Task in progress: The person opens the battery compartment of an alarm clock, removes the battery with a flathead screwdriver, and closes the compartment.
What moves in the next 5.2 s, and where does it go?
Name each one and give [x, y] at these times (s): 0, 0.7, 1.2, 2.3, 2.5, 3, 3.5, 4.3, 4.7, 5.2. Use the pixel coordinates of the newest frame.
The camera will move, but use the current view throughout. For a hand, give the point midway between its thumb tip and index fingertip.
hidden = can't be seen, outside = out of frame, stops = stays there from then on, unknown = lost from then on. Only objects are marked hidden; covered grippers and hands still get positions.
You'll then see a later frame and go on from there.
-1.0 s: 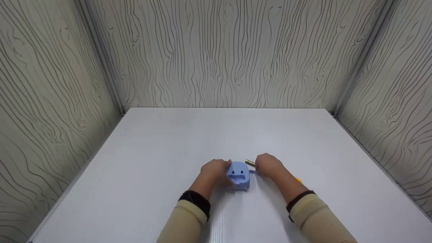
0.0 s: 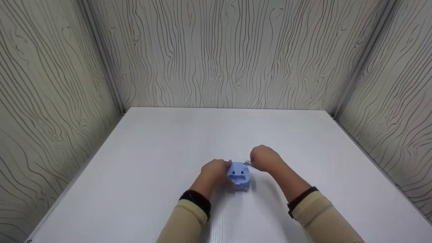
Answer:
right hand: [259, 171] [246, 178] [245, 180] [244, 182] [244, 183] [242, 185] [243, 187] [240, 178] [240, 180] [243, 179]

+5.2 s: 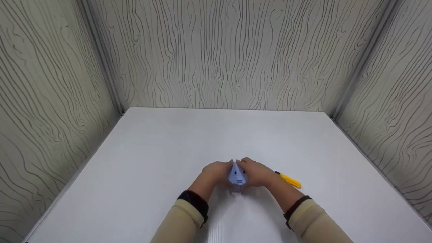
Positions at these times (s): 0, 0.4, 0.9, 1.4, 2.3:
light blue alarm clock: [237, 176] [240, 172] [241, 170] [237, 156] [231, 157]
left hand: [239, 179] [241, 174] [239, 172] [235, 159] [229, 166]
right hand: [242, 180] [247, 175] [247, 174] [250, 160] [242, 160]

